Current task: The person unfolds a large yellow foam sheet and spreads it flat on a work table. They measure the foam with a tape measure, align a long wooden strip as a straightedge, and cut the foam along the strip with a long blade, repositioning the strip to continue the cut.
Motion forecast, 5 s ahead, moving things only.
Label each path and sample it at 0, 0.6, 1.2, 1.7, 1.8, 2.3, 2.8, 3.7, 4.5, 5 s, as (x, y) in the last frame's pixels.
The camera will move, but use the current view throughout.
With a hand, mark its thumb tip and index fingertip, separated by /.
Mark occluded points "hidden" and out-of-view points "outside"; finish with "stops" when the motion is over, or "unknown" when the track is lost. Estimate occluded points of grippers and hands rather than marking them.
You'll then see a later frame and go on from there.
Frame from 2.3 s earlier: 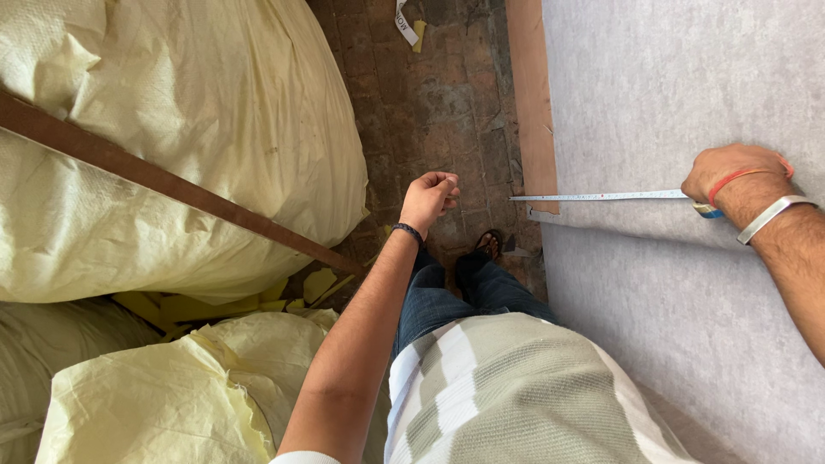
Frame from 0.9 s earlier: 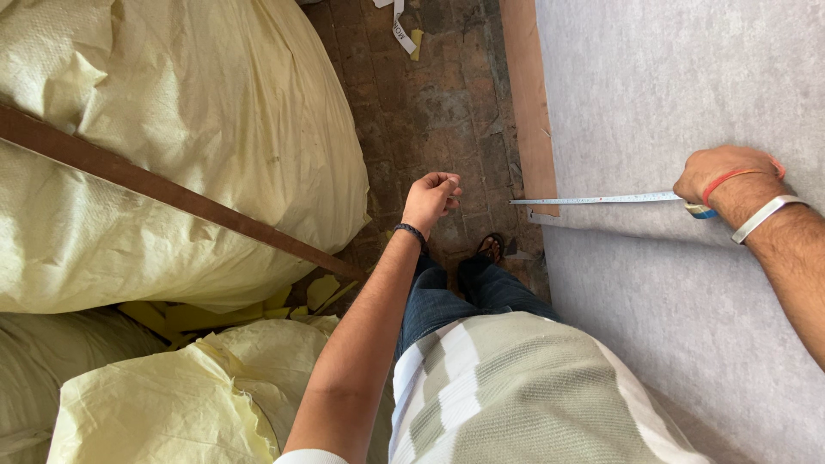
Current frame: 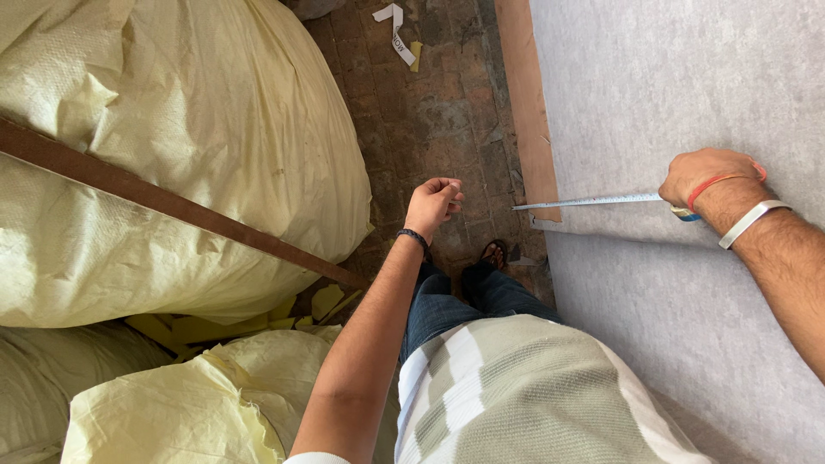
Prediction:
blue tape measure: (683, 209) (690, 209) (673, 245) (593, 407) (571, 440) outside outside outside outside outside
left hand: (455, 185)/(460, 186) (457, 184)/(461, 185) (467, 194)/(471, 197) (533, 264)/(533, 266) (551, 293)/(550, 293) outside outside outside outside outside
right hand: (683, 194)/(694, 195) (689, 195)/(701, 194) (679, 231)/(686, 235) (596, 382)/(591, 389) (577, 417)/(569, 421) outside outside outside outside outside

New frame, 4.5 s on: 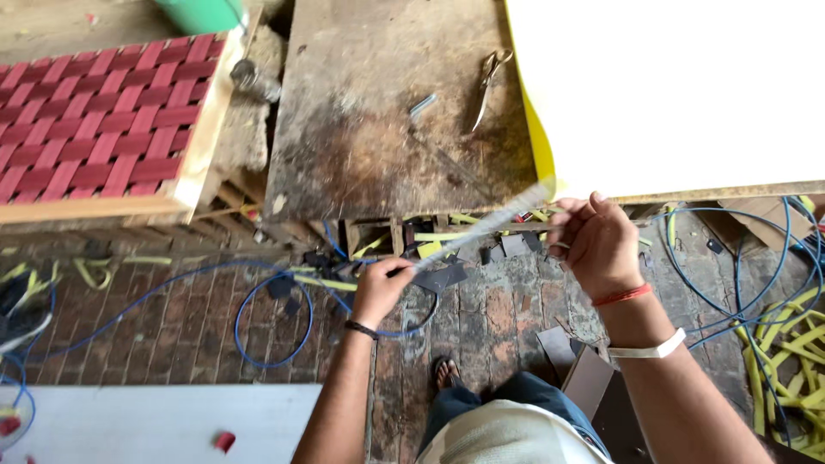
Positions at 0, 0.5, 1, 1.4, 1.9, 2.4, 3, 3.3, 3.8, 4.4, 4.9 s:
blue tape measure: (393, 273) (385, 225) (413, 175) (462, 130) (504, 139) (499, 143) (490, 143) stops
long flat metal blade: (451, 165) (451, 165) (442, 166) (613, 29) (632, 67) (593, 79) (605, 77) (607, 78) (608, 75) (656, 70) (658, 67)
left hand: (412, 268)/(413, 264) (393, 211)/(395, 211) (418, 160)/(420, 161) (471, 116)/(473, 118) (515, 137)/(516, 139) (507, 145)/(508, 145) (498, 140)/(498, 142) stops
right hand: (587, 204)/(568, 210) (477, 193)/(484, 186) (462, 202)/(457, 195) (600, 118)/(601, 113) (625, 136)/(617, 137) (591, 131)/(592, 134) (610, 127)/(617, 130) (611, 129)/(616, 133) (618, 125)/(623, 130) (662, 121)/(668, 125) (664, 118)/(670, 121)

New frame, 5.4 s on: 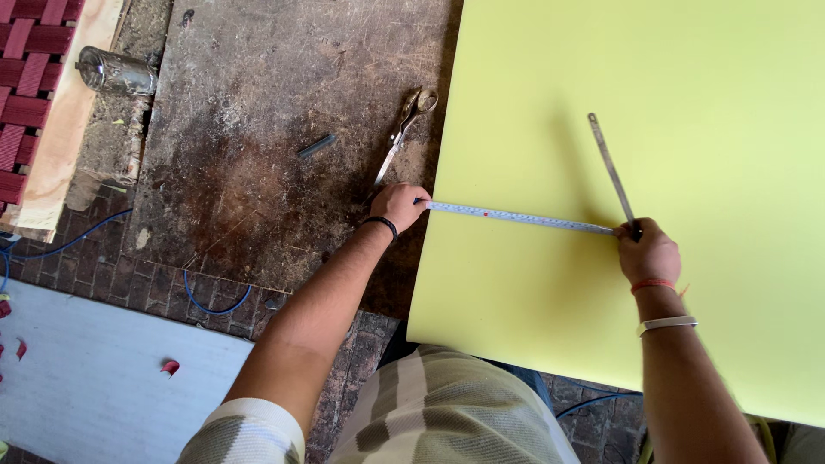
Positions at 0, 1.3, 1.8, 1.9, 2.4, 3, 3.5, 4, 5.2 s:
blue tape measure: (414, 202) (413, 208) (413, 205) (413, 205) (415, 206) (416, 203) (417, 202) (415, 204) (406, 128)
long flat metal blade: (616, 182) (645, 307) (672, 297) (701, 295) (610, 253) (614, 254) (658, 323) (641, 301) (665, 241)
left hand: (427, 204)/(427, 204) (422, 208)/(425, 205) (419, 209)/(422, 206) (418, 208)/(422, 207) (422, 209)/(425, 206) (423, 205)/(428, 203) (426, 204)/(428, 201) (421, 208)/(424, 206) (415, 137)/(414, 135)
right hand: (619, 228)/(625, 232) (636, 356)/(640, 344) (654, 346)/(652, 335) (681, 332)/(681, 318) (666, 268)/(662, 260) (621, 250)/(612, 250) (656, 302)/(661, 287) (639, 291)/(641, 284) (674, 215)/(675, 208)

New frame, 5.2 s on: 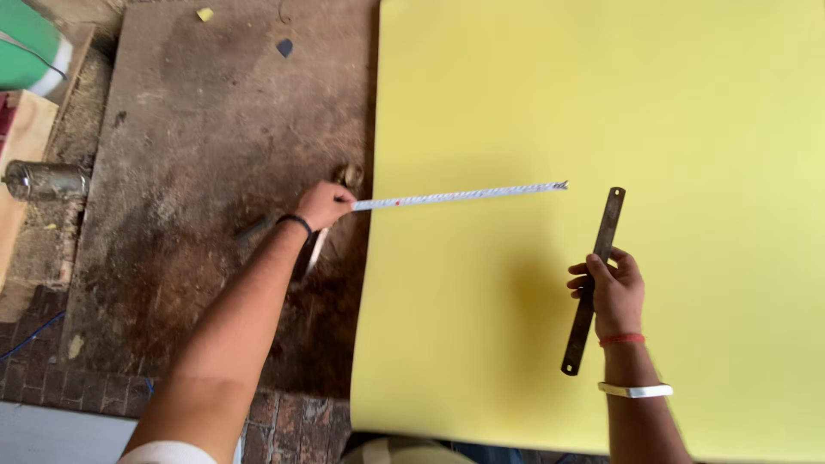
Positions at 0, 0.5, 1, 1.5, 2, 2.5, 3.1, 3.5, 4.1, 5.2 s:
blue tape measure: (338, 201) (363, 114) (362, 112) (361, 113) (359, 118) (312, 156) (252, 203) (252, 203) hidden hidden
long flat metal blade: (593, 281) (570, 225) (591, 190) (587, 174) (591, 197) (567, 262) (369, 194) (277, 266) (111, 358) outside
left hand: (352, 206)/(352, 204) (374, 121)/(376, 122) (375, 121)/(378, 121) (372, 125)/(374, 125) (372, 126)/(374, 125) (306, 184)/(293, 176) (238, 380)/(238, 375) (203, 405)/(209, 396) outside outside
right hand: (594, 256)/(596, 248) (566, 209)/(570, 203) (583, 180)/(590, 167) (580, 164)/(582, 153) (581, 193)/(589, 181) (552, 250)/(561, 231) (380, 259)/(376, 261) (301, 323)/(311, 329) (172, 397)/(185, 394) outside

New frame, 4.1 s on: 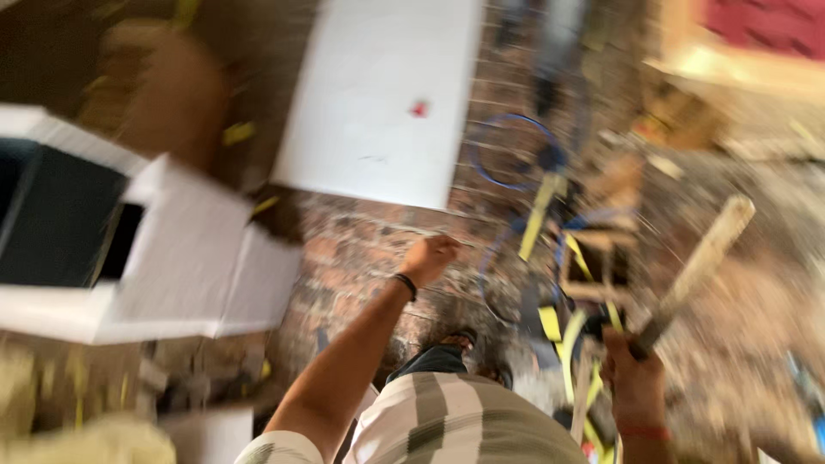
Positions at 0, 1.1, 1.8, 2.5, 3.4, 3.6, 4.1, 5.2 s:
long flat metal blade: (678, 294) (118, 314) outside outside outside outside outside outside
left hand: (455, 253)/(457, 248) outside/(181, 458) outside outside outside outside outside outside
right hand: (609, 334)/(615, 354) (178, 347)/(194, 330) (13, 392)/(22, 372) outside outside outside outside outside

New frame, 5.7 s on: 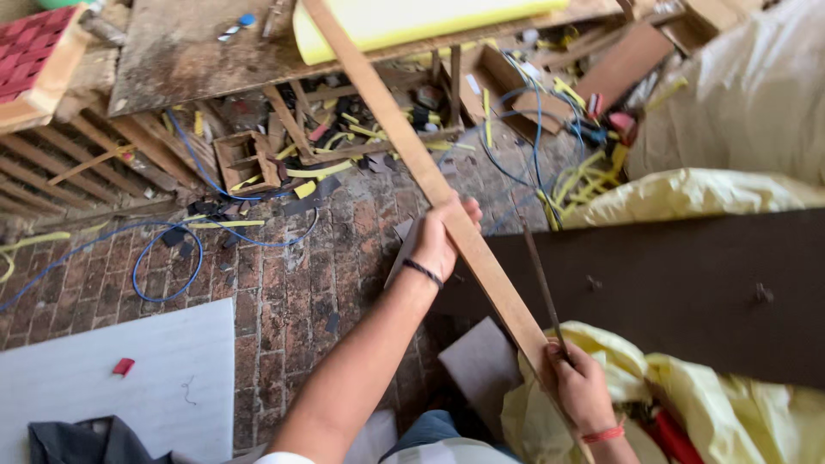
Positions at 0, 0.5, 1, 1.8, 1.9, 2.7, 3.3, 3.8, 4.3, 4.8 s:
long flat metal blade: (543, 286) (481, 184) (453, 77) (435, 10) outside (410, 54) (394, 48) (458, 28) (448, 33) (449, 35)
long wooden strip: (467, 241) (437, 180) (422, 65) (414, 21) (415, 12) (409, 28) (400, 26) (402, 43) stops
left hand: (451, 199)/(460, 203) (439, 204)/(448, 210) (310, 119)/(320, 121) (300, 44)/(307, 48) (336, 34)/(337, 34) (383, 66)/(383, 52) (390, 48)/(387, 34) (402, 45)/(387, 41) (417, 69)/(396, 41) (413, 46)/(391, 25)
right hand: (551, 351)/(545, 347) (482, 233)/(474, 235) (443, 118)/(441, 120) (430, 47)/(428, 50) (429, 30)/(427, 36) (416, 61)/(428, 62) (404, 59)/(419, 48) (455, 49)/(457, 49) stops

